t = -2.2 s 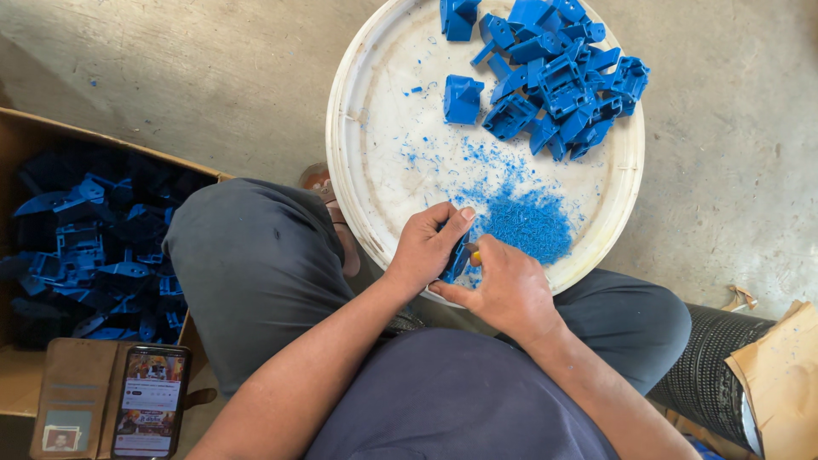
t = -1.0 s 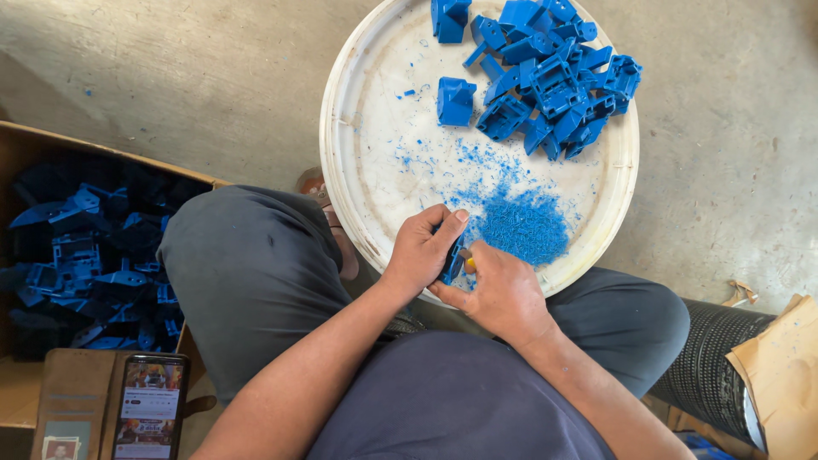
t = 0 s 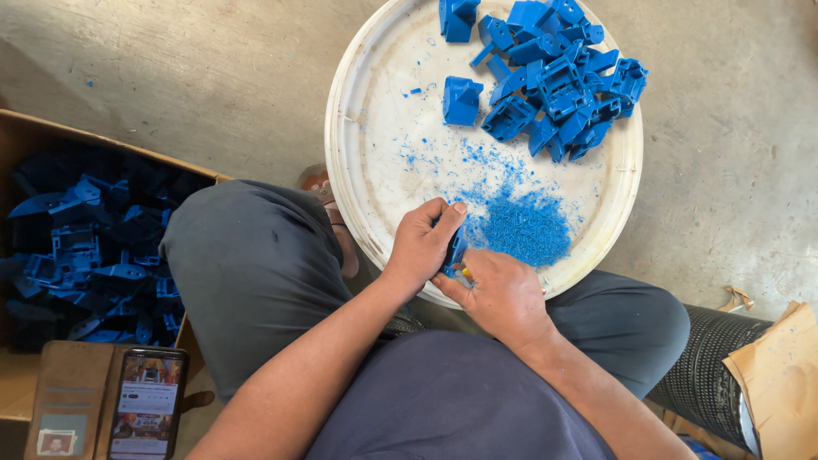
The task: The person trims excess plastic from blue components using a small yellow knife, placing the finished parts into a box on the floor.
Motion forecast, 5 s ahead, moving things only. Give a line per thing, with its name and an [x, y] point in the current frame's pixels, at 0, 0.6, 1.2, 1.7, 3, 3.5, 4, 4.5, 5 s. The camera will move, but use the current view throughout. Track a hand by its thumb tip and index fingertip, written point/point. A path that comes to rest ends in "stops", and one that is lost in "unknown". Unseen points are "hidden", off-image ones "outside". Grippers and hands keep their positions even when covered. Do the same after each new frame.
blue plastic component: [454, 248] [452, 249] [448, 251] [441, 238] [450, 252] [445, 251] [443, 242] stops
small yellow knife: [467, 272] [468, 271] [464, 271] [477, 260] [467, 236] [458, 260] [474, 256] stops
left hand: [462, 207]/[450, 236] [460, 207]/[452, 235] [456, 208]/[450, 236] [439, 196]/[435, 221] [452, 205]/[448, 232] [448, 202]/[446, 228] stops
right hand: [435, 281]/[468, 273] [433, 283]/[472, 277] [430, 283]/[471, 275] [439, 269]/[473, 274] [474, 235]/[482, 239] [463, 258]/[470, 262] [440, 275]/[465, 251] stops

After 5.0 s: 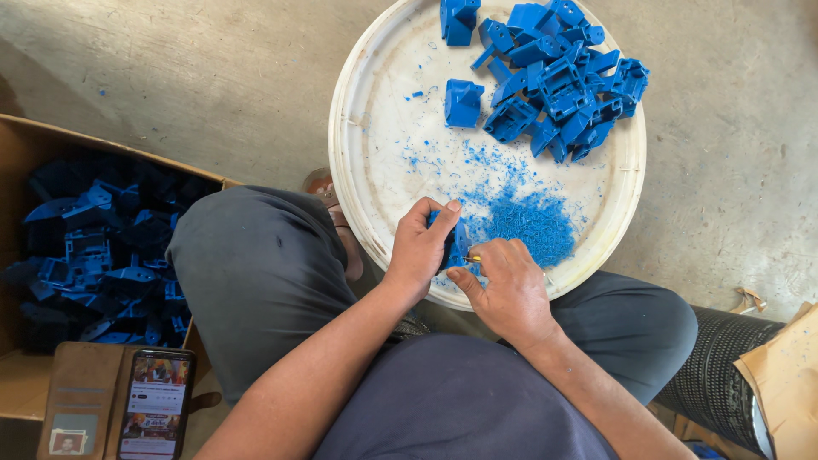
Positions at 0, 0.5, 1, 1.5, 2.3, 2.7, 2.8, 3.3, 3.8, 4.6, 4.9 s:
blue plastic component: [451, 243] [452, 242] [449, 242] [455, 242] [450, 245] [451, 245] [451, 244] [454, 238] [457, 254] [453, 262] [450, 261]
small yellow knife: [474, 258] [474, 264] [481, 269] [489, 278] [475, 265] [474, 274] [475, 273] [483, 254] [490, 256] [478, 260] [474, 262]
left hand: [455, 204]/[449, 224] [459, 207]/[451, 226] [457, 206]/[450, 223] [454, 207]/[458, 216] [441, 206]/[447, 226] [441, 206]/[443, 229] [441, 206]/[443, 227] [445, 208]/[449, 210] [459, 218]/[460, 224] [455, 221]/[450, 227] [452, 222]/[449, 226]
right hand: [447, 273]/[471, 257] [442, 276]/[472, 267] [449, 279]/[473, 281] [480, 265]/[471, 265] [446, 277]/[479, 271] [447, 276]/[481, 279] [448, 277]/[481, 281] [458, 260]/[469, 265] [460, 268]/[473, 255] [438, 290]/[479, 269] [436, 289]/[476, 269]

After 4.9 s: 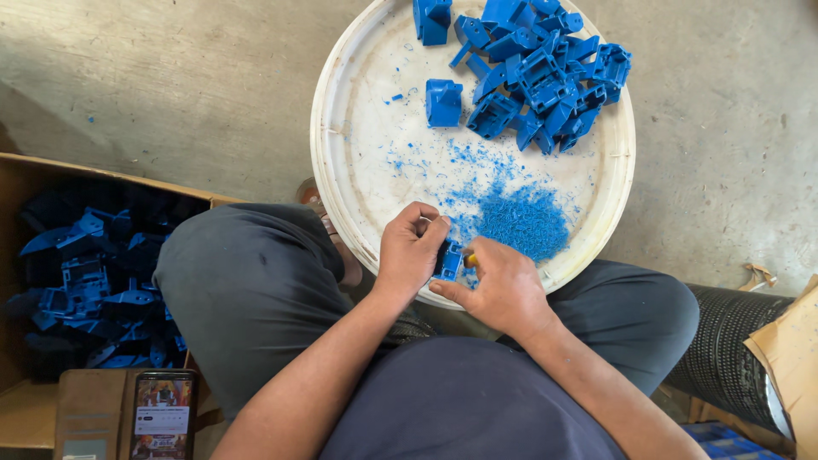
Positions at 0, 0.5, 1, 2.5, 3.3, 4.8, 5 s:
small yellow knife: [470, 259] [468, 272] [467, 278] [498, 250] [485, 253] [476, 263] [481, 255]
left hand: [446, 220]/[444, 224] [448, 220]/[444, 223] [446, 218]/[443, 222] [443, 213]/[453, 230] [449, 218]/[450, 241] [444, 215]/[440, 244] [432, 213]/[436, 239]
right hand: [433, 290]/[474, 267] [433, 287]/[473, 277] [436, 286]/[475, 287] [465, 258]/[480, 228] [449, 271]/[486, 262] [449, 264]/[476, 277] [450, 264]/[478, 267]

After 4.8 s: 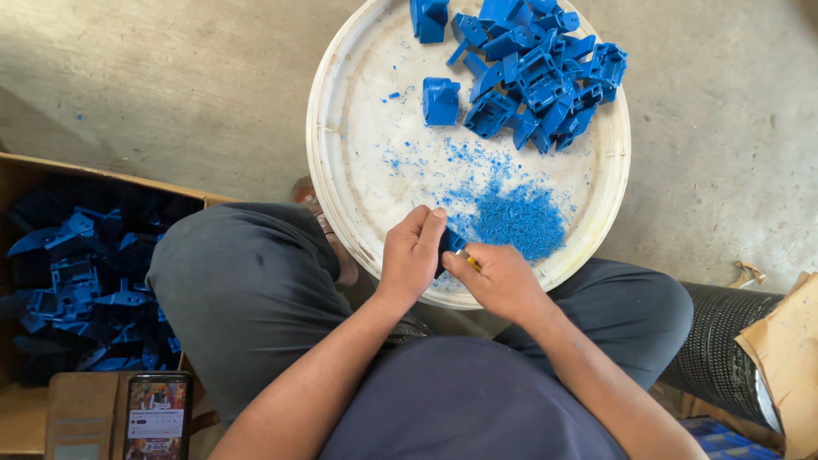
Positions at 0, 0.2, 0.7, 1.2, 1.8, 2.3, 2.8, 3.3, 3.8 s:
left hand: [439, 213]/[435, 241] [428, 211]/[432, 237] [431, 215]/[435, 238] [431, 214]/[433, 238] [433, 214]/[431, 239] [433, 212]/[434, 237] [442, 225]/[436, 228] [445, 243]/[441, 229] [447, 242]/[440, 229]
right hand: [444, 262]/[471, 274] [446, 261]/[473, 264] [444, 265]/[473, 250] [443, 263]/[472, 252] [443, 265]/[473, 262] [444, 262]/[474, 265] [446, 265]/[471, 260] [441, 265]/[474, 266] [443, 261]/[472, 270]

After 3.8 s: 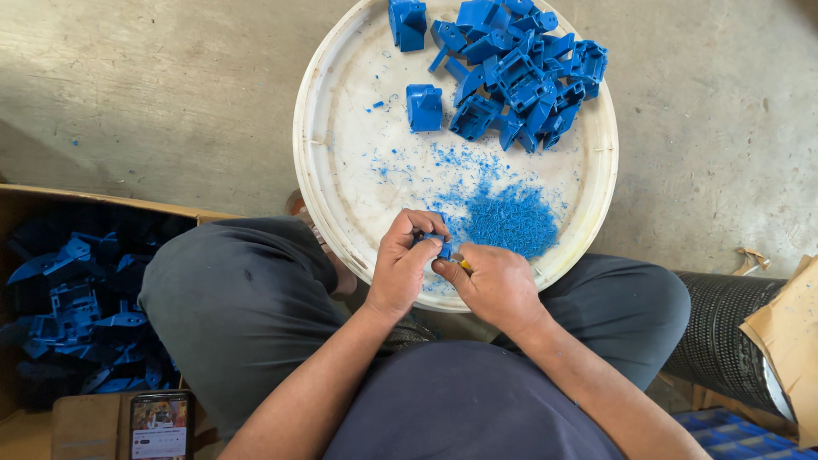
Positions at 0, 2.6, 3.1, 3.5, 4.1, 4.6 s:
blue plastic component: [437, 245] [390, 267] [434, 277] stops
small yellow knife: [464, 264] hidden [453, 282] stops
left hand: [437, 247]/[429, 234] [397, 247]/[387, 238] [435, 241]/[433, 264] stops
right hand: [435, 266]/[464, 272] [410, 312]/[436, 285] [421, 314]/[457, 285] [419, 311]/[452, 289] [419, 313]/[463, 296] [416, 316]/[456, 289]

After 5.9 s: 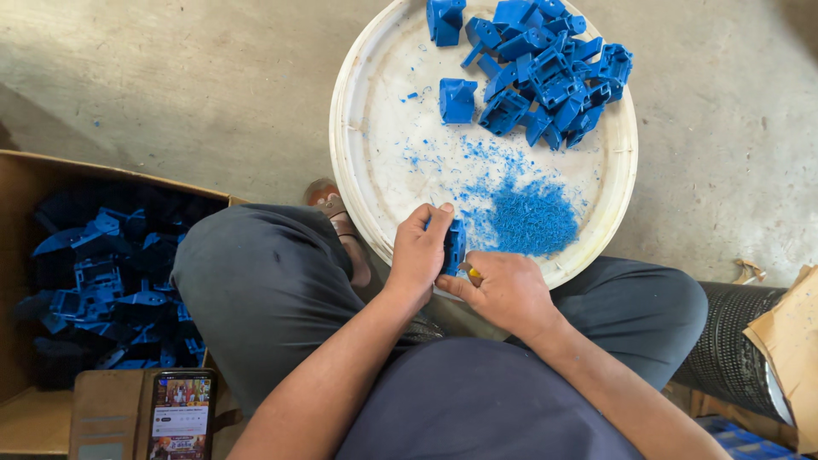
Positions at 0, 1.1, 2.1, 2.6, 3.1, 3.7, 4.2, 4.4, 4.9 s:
small yellow knife: [473, 272] [477, 257] [490, 253] [466, 232] [467, 276] [475, 255] stops
left hand: [448, 206]/[448, 231] [428, 213]/[435, 218] [437, 208]/[442, 215] [451, 216]/[451, 232] [451, 215]/[449, 232] [444, 208]/[439, 221] stops
right hand: [441, 285]/[477, 281] [450, 263]/[480, 270] [495, 238]/[489, 246] [472, 231]/[480, 236] [477, 267]/[482, 270] [444, 277]/[467, 250] stops

